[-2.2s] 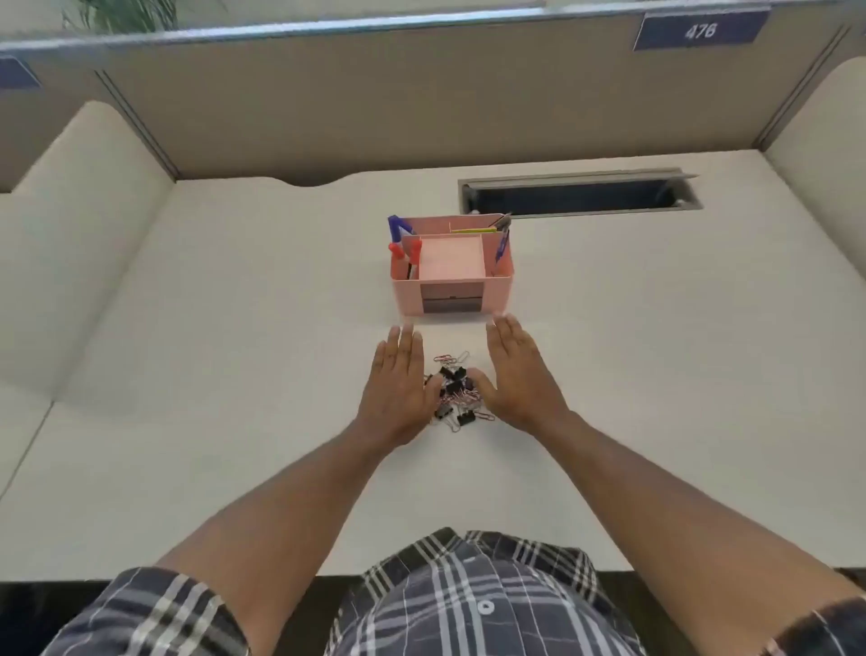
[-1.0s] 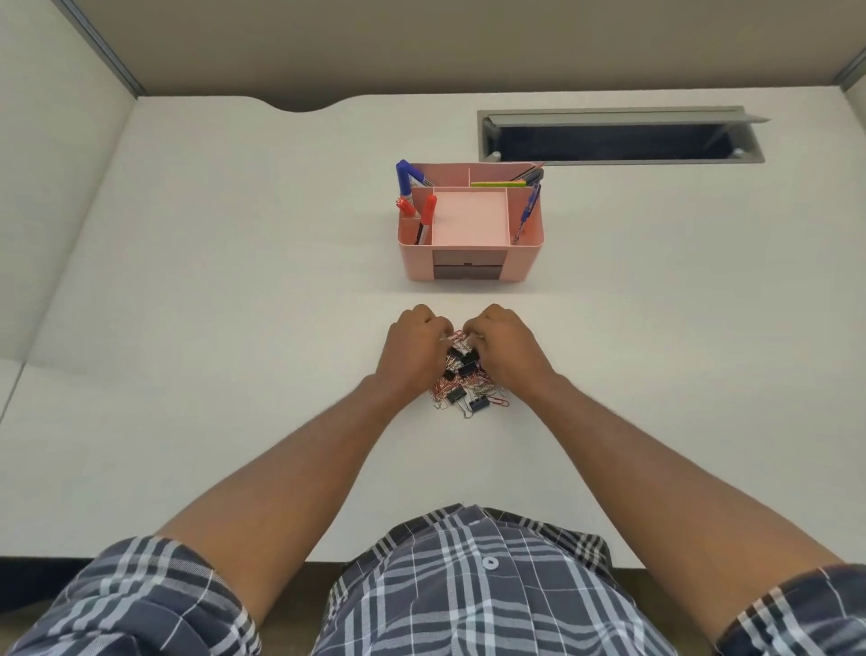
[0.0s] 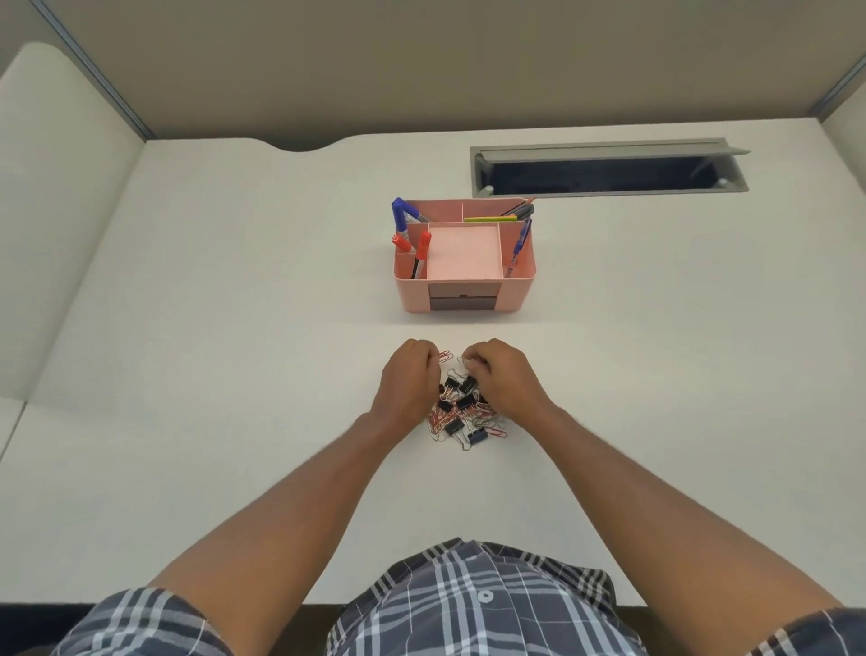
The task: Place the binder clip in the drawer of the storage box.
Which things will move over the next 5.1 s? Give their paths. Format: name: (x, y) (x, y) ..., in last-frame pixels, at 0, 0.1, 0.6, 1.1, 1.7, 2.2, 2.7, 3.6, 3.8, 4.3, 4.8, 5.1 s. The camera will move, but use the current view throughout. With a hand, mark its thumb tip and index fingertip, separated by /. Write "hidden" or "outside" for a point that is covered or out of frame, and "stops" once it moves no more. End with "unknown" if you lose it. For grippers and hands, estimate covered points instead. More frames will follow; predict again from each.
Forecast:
small translucent drawer: (463, 293) (463, 293) (463, 293) (463, 293) (462, 295) (461, 308) stops
red paper clip: (445, 356) (448, 352) (458, 346) (467, 340) hidden hidden hidden (463, 311) stops
left hand: (428, 357)/(435, 366) (433, 354)/(440, 362) (453, 346)/(457, 347) (452, 312)/(458, 312) (472, 316)/(469, 304) (462, 300)/(468, 318) (464, 312)/(471, 328) (429, 378)/(437, 366) (429, 383)/(438, 372) (438, 394)/(439, 389) (421, 390)/(431, 392) (427, 396)/(434, 390)
right hand: (471, 359)/(464, 359) (464, 356)/(459, 348) (462, 345)/(458, 346) (475, 334)/(468, 338) (481, 345)/(476, 353) (484, 349)/(478, 355) (483, 291)/(475, 294) (500, 373)/(488, 368) (501, 402)/(497, 394) (496, 394)/(495, 395) (498, 381)/(494, 386) (510, 378)/(503, 380)

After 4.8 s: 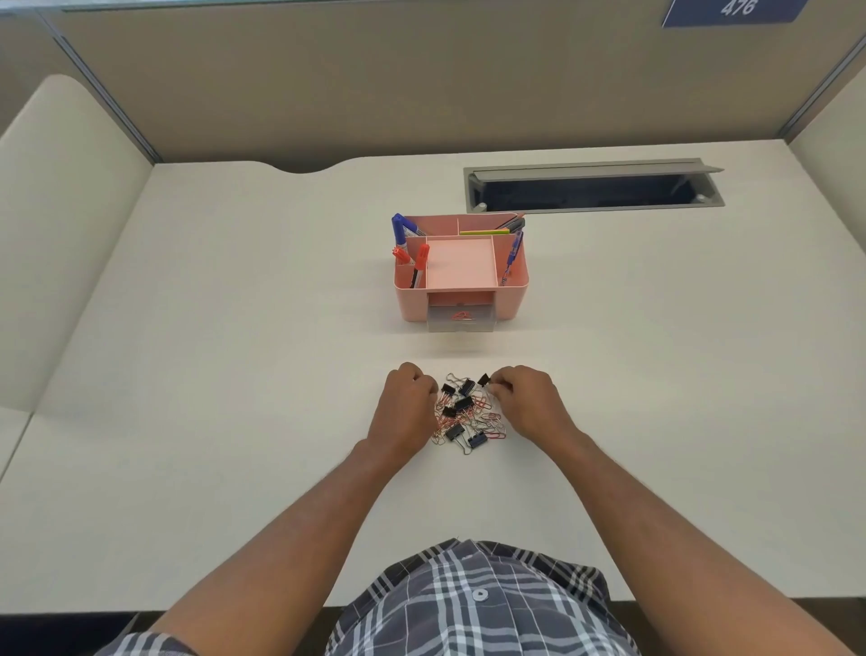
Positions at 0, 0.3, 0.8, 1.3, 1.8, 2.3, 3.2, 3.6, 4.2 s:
left hand: (421, 393)/(431, 395) (427, 399)/(433, 393) (434, 407)/(436, 401) (430, 400)/(433, 404) (434, 392)/(442, 390) (439, 311)/(448, 310) (437, 403)/(430, 397) (437, 400)/(439, 399) (428, 394)/(437, 398)
right hand: (495, 383)/(492, 389) (507, 380)/(501, 383) (480, 399)/(484, 399) (501, 391)/(486, 390) (489, 388)/(485, 380) (485, 298)/(473, 288) (487, 403)/(487, 403) (485, 401)/(476, 397) (494, 389)/(482, 388)

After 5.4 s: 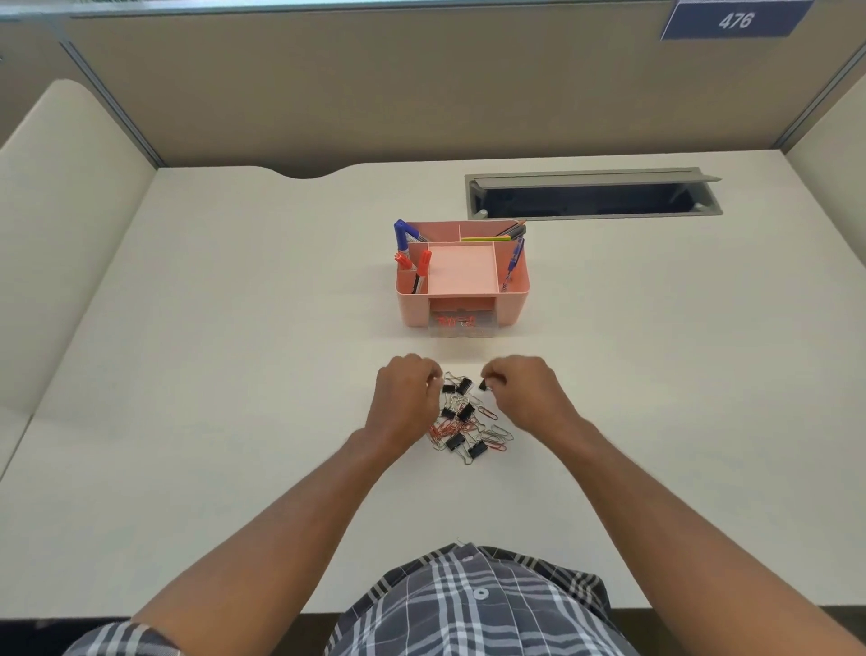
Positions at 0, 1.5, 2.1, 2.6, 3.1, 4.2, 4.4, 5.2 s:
black binder clip: (463, 385) (463, 385) (459, 381) (455, 378) (455, 378) (451, 380) (452, 376) (432, 375)
left hand: (436, 378)/(439, 377) (440, 404)/(444, 399) (435, 415)/(439, 403) (435, 412)/(438, 408) (437, 408)/(440, 386) (445, 383)/(446, 377) (448, 378)/(447, 379) (417, 374)/(426, 366)
right hand: (494, 375)/(483, 375) (489, 395)/(476, 391) (487, 396)/(467, 382) (491, 406)/(464, 389) (487, 409)/(463, 390) (474, 375)/(467, 361) (480, 371)/(471, 357) (465, 385)/(464, 389)

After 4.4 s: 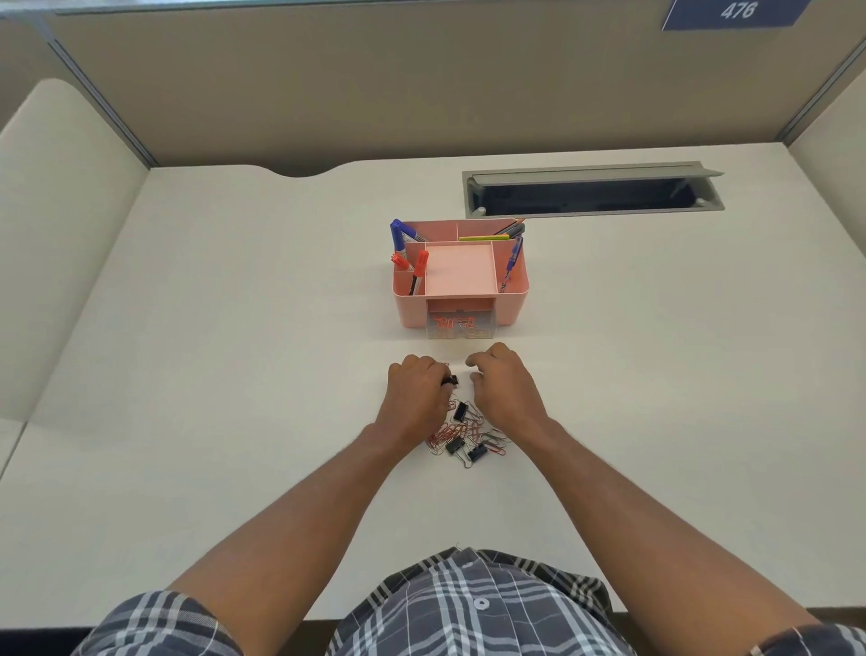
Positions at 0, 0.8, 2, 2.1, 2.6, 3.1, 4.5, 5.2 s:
black binder clip: (451, 379) (430, 378) hidden hidden (429, 380) stops
pale paper clip: hidden hidden (453, 381) (454, 358) (453, 316) hidden hidden hidden
left hand: (447, 381)/(446, 381) (415, 377)/(425, 368) (441, 378)/(440, 386) (441, 358)/(442, 366) (438, 319)/(447, 317) (453, 412)/(457, 397) (457, 404)/(458, 403) (455, 388)/(453, 396)
right hand: (479, 373)/(470, 358) (464, 387)/(463, 391) (480, 372)/(474, 373) (480, 357)/(474, 359) (480, 316)/(459, 313) (500, 411)/(492, 407) (491, 407)/(485, 409) (485, 387)/(481, 395)

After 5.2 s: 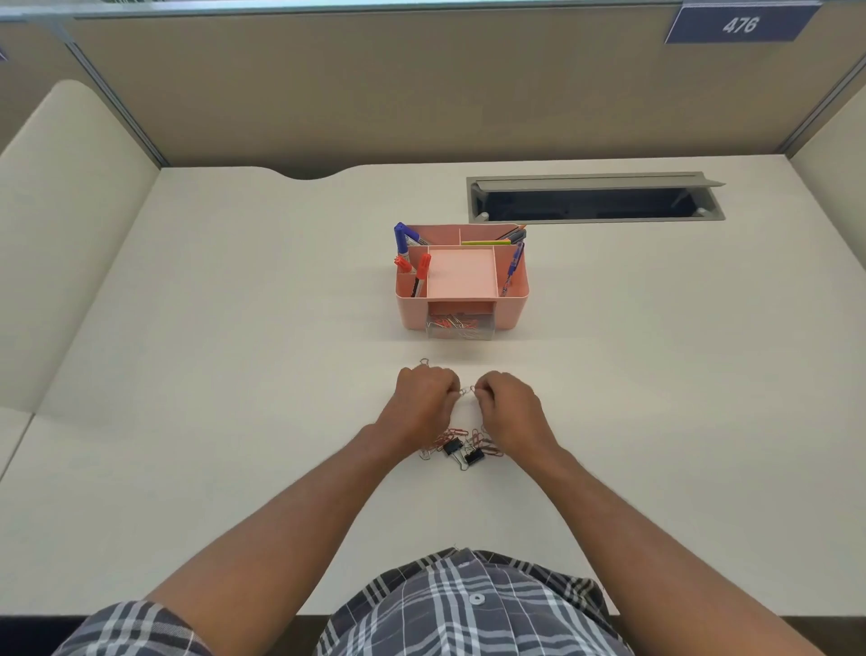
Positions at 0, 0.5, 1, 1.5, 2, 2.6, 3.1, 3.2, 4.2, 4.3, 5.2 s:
left hand: (455, 389)/(452, 397) (433, 320)/(444, 316) (415, 345)/(425, 342) (409, 416)/(413, 411) (413, 419)/(418, 417) (420, 418)/(419, 421) (423, 418)/(420, 418) (425, 415)/(423, 417) (435, 331)/(444, 335) (438, 321)/(448, 325) (430, 369)/(437, 361)
right hand: (484, 389)/(480, 397) (483, 313)/(468, 311) (476, 360)/(463, 359) (466, 414)/(448, 410) (454, 411)/(444, 413) (458, 417)/(456, 415) (455, 411)/(454, 412) (454, 408)/(454, 409) (491, 326)/(479, 326) (489, 317)/(476, 318) (509, 365)/(500, 359)

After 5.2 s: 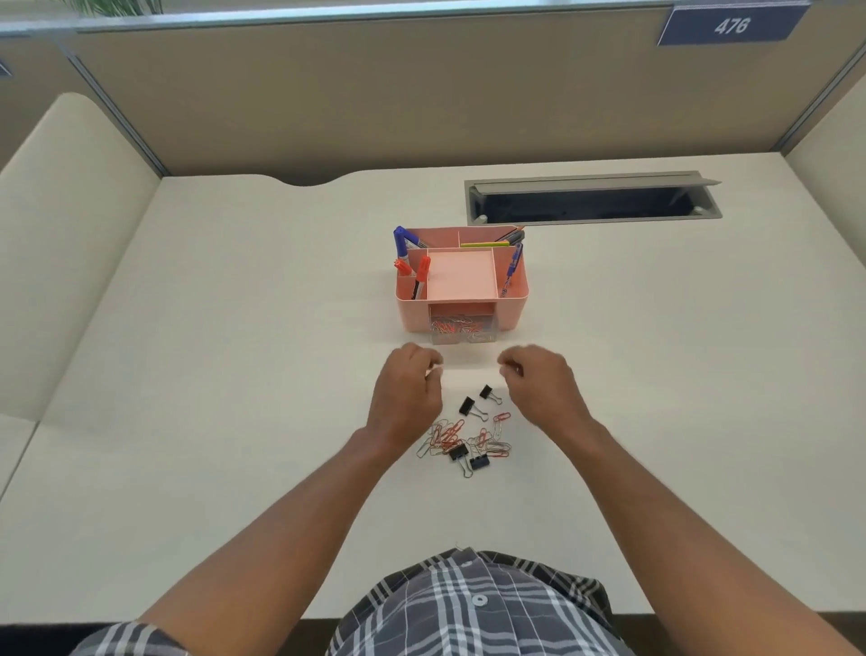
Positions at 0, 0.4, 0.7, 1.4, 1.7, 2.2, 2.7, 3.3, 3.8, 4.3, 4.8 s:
small bunch of red paper clips: hidden hidden hidden (452, 390) (456, 379) (463, 319) hidden hidden hidden hidden hidden
red paper clip: (502, 417) (497, 404) (493, 394) (483, 370) (464, 375) hidden hidden hidden hidden hidden hidden
left hand: (431, 370)/(438, 362) (424, 447)/(434, 423) (435, 427)/(438, 427) (427, 395)/(435, 397) (439, 386)/(447, 388) (445, 314)/(453, 316) (430, 348)/(439, 345) (426, 429)/(430, 429) (442, 426)/(443, 417) (435, 420)/(448, 408) (438, 345)/(449, 339)
right hand: (510, 364)/(500, 359) (503, 430)/(494, 418) (502, 423)/(491, 427) (492, 372)/(487, 375) (466, 381)/(464, 383) (482, 316)/(474, 316) (483, 352)/(473, 352) (474, 431)/(468, 415) (483, 421)/(474, 417) (486, 413)/(474, 416) (490, 341)/(479, 339)

